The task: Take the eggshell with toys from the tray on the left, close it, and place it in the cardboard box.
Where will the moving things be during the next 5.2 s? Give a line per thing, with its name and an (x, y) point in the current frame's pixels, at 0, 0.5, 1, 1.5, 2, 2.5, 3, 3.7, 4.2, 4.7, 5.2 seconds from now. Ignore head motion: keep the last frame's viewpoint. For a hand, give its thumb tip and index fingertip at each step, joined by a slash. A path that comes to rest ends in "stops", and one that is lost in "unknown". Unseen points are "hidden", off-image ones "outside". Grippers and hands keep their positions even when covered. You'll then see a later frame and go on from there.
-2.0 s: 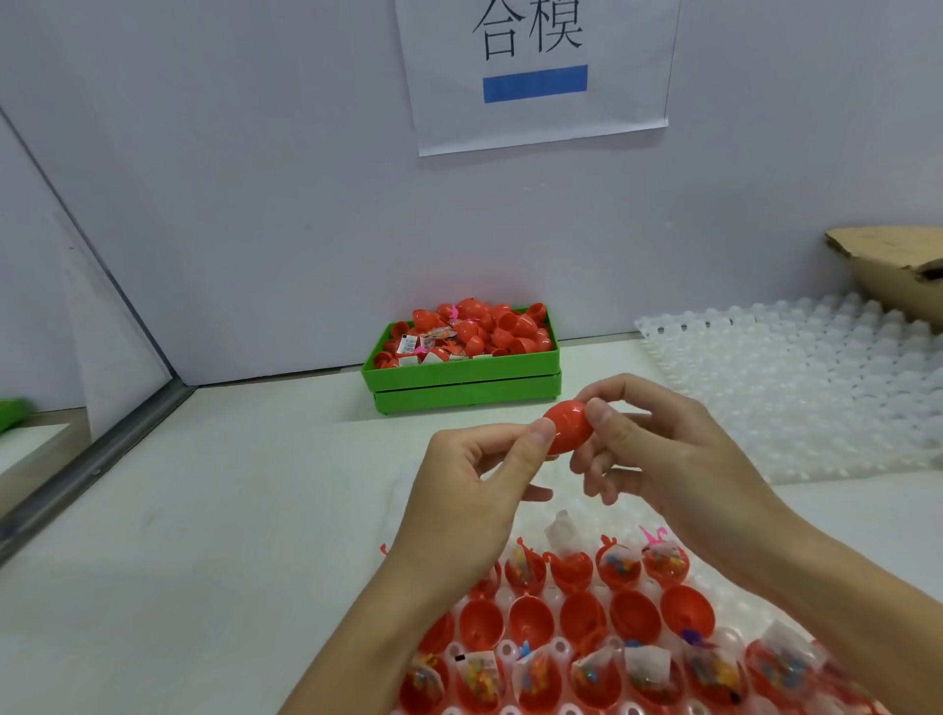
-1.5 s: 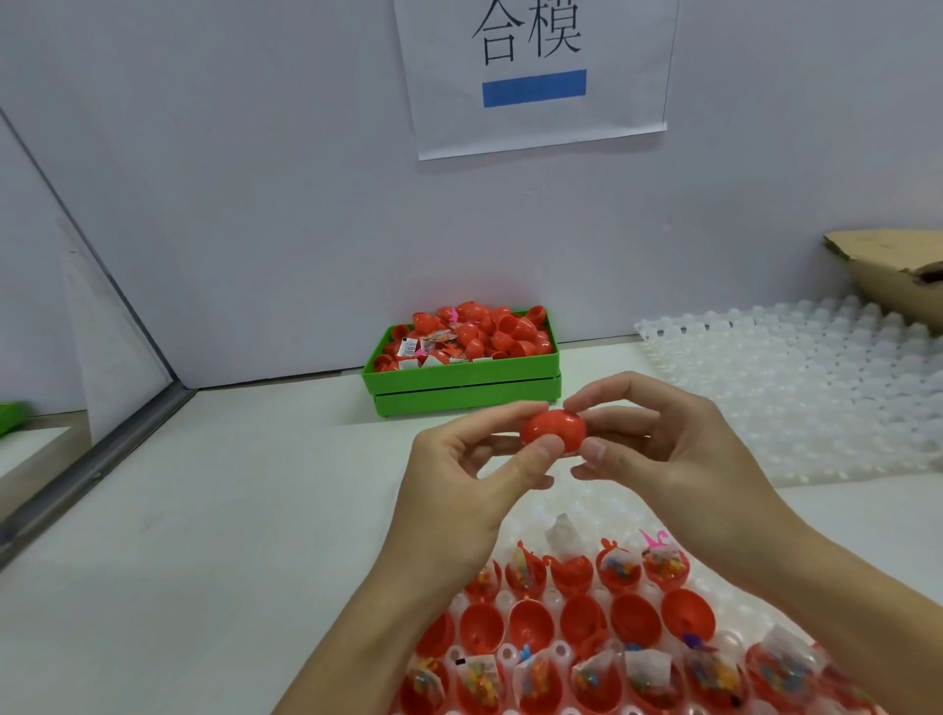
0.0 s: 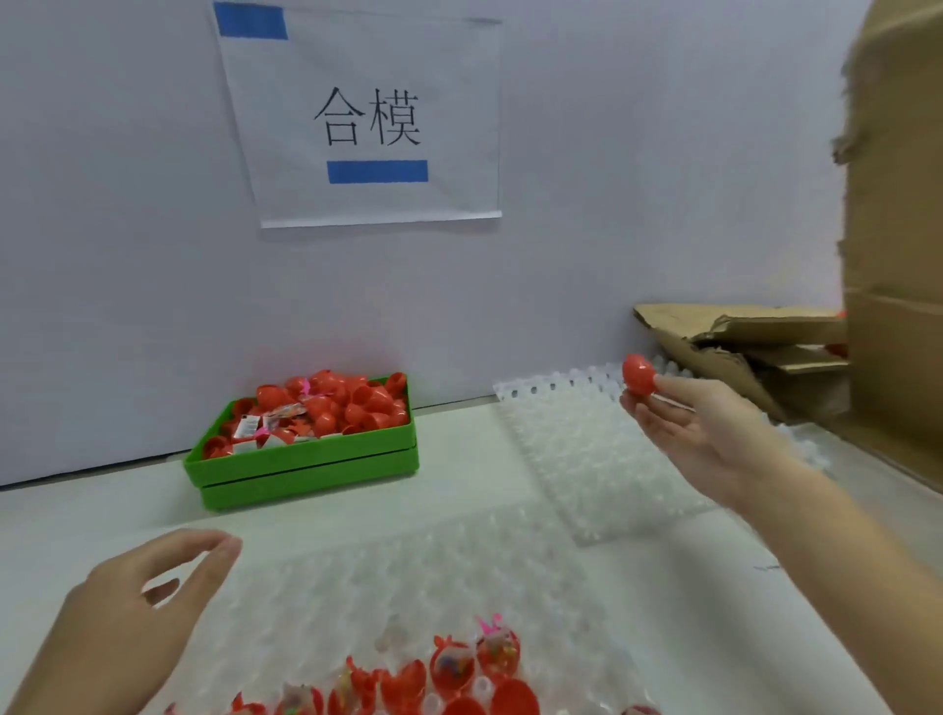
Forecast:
red plastic eggshell with pink toy: (505, 674) (505, 674) (505, 674) (505, 674) (510, 591) (366, 554) (376, 570) (381, 576) stops

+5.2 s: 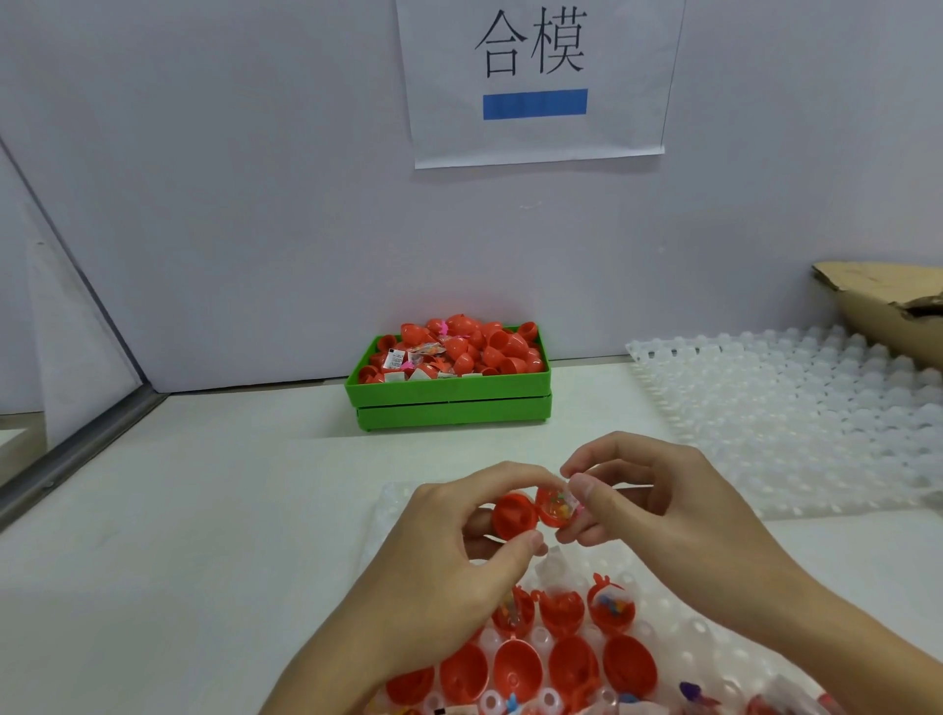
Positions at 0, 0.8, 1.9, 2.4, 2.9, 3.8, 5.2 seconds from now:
red plastic eggshell with pink toy: (536, 510) (537, 486) (543, 492) (544, 495) (544, 497) (553, 506) (551, 497)
left hand: (539, 529)/(573, 484) (541, 514)/(532, 480) (547, 510)/(554, 467) (547, 507)/(547, 456) (545, 506)/(549, 481) (555, 526)/(560, 491) (552, 526)/(557, 466)
right hand: (569, 483)/(563, 484) (561, 504)/(546, 471) (552, 516)/(551, 486) (548, 524)/(544, 479) (549, 523)/(536, 482) (559, 517)/(555, 460) (556, 519)/(555, 478)

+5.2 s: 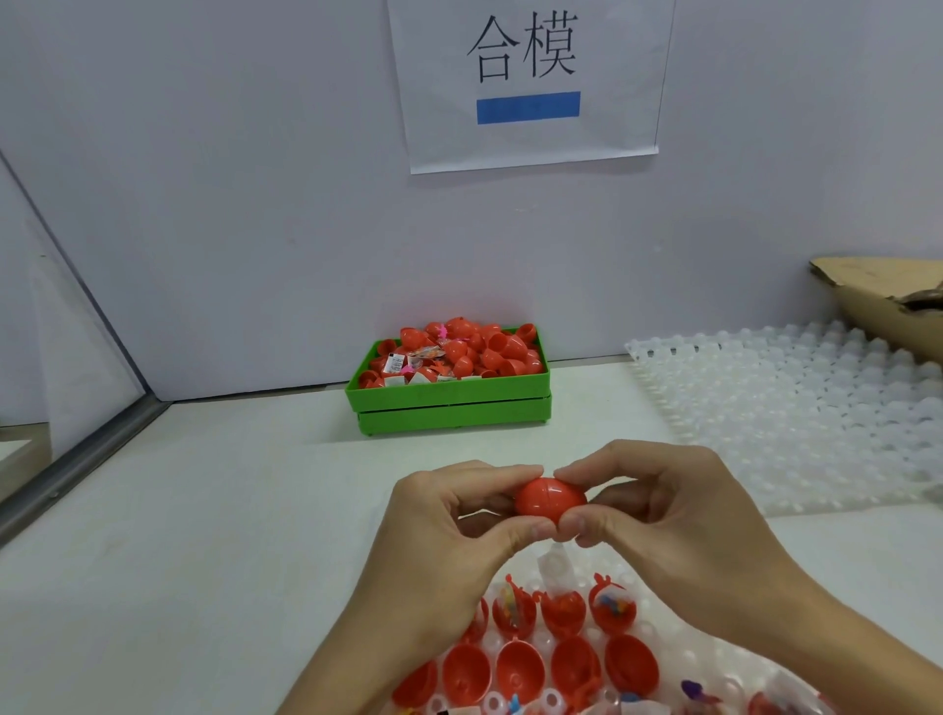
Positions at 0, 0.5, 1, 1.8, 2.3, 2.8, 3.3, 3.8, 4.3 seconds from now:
red plastic eggshell with pink toy: (550, 498) (542, 507) (532, 504) (546, 481) (548, 494) (560, 474) (559, 468) (557, 486) (544, 515)
left hand: (552, 527)/(555, 467) (534, 526)/(551, 489) (523, 521)/(548, 485) (565, 500)/(564, 456) (540, 500)/(564, 476) (563, 498)/(561, 464) (560, 484)/(554, 463) (597, 532)/(569, 421) (592, 544)/(541, 509)
right hand: (555, 520)/(553, 479) (551, 526)/(539, 489) (546, 516)/(530, 491) (548, 504)/(510, 467) (532, 517)/(505, 485) (572, 420)/(517, 494) (580, 470)/(551, 433) (578, 476)/(543, 416) (561, 520)/(530, 478)

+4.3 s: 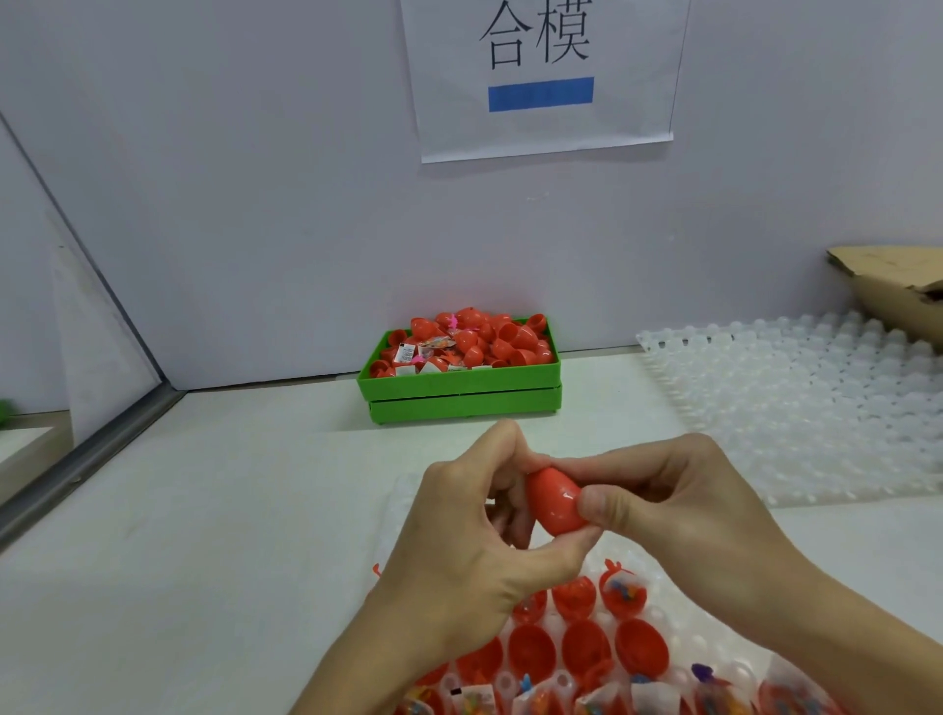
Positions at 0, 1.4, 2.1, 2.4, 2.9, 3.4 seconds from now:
red plastic eggshell with pink toy: (557, 500) (555, 458) (543, 477) (544, 472) (546, 481) (537, 493)
left hand: (605, 529)/(553, 494) (581, 499)/(564, 418) (578, 516)/(566, 452) (585, 502)/(548, 456) (581, 522)/(557, 469) (574, 530)/(542, 493)
right hand: (574, 504)/(543, 463) (575, 470)/(524, 484) (541, 497)/(546, 484) (566, 479)/(543, 462) (537, 507)/(545, 469) (533, 524)/(534, 482)

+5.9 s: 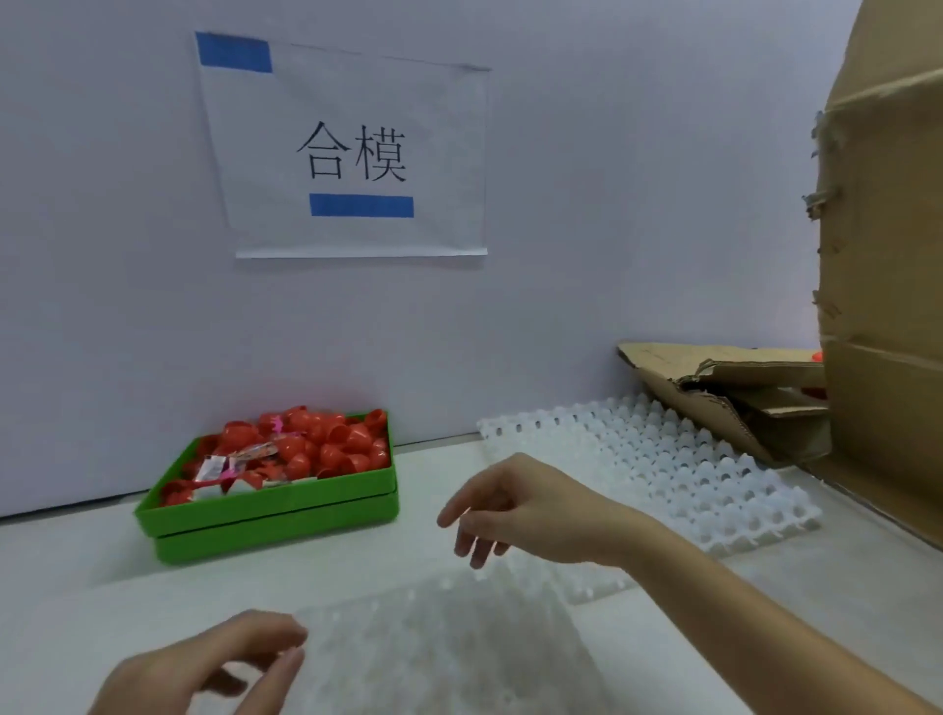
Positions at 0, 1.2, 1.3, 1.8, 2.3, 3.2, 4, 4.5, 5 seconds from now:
red plastic eggshell with red toy: hidden outside outside outside (367, 700) (364, 706) (369, 703) (372, 696) (377, 687)

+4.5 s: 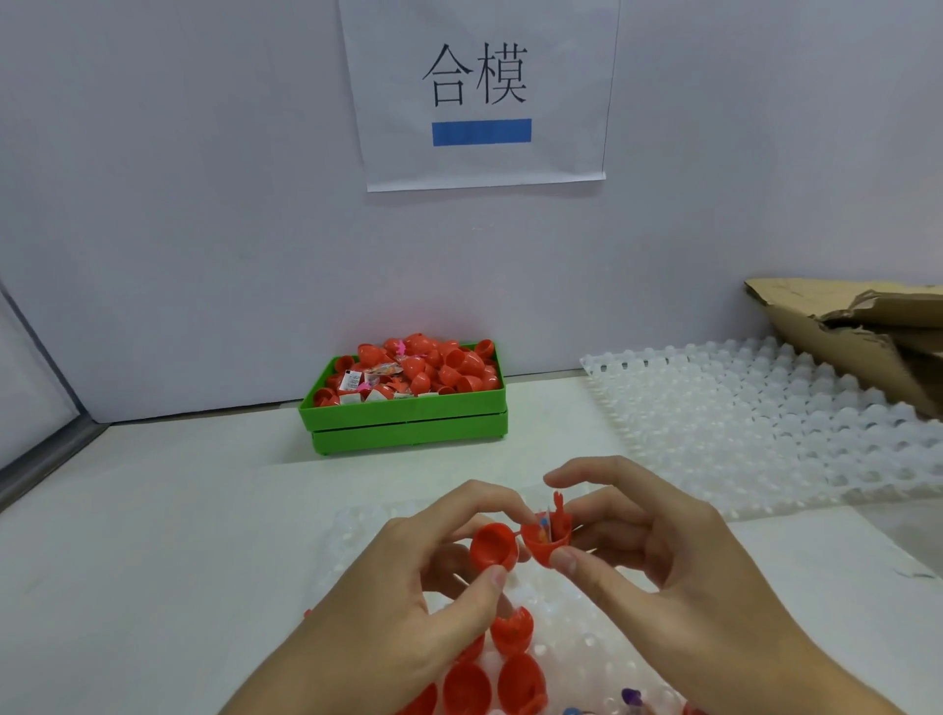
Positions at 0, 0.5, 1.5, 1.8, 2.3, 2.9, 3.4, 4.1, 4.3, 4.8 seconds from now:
red plastic eggshell with red toy: (522, 541) (524, 536) (525, 540) (524, 540) (528, 543) (521, 554) (522, 563) (524, 549) (529, 543) (536, 544)
left hand: (503, 561)/(540, 513) (501, 553)/(539, 498) (522, 557)/(535, 516) (528, 562)/(533, 506) (535, 567)/(535, 502) (532, 575)/(541, 525) (533, 576)/(541, 557) (517, 542)/(529, 537) (523, 550)/(535, 523) (540, 576)/(540, 504)
right hand: (545, 552)/(543, 490) (553, 550)/(545, 481) (555, 563)/(523, 531) (553, 569)/(521, 515) (545, 573)/(534, 502) (535, 593)/(524, 518) (536, 594)/(524, 540) (534, 587)/(534, 510) (538, 579)/(531, 530) (541, 570)/(534, 526)

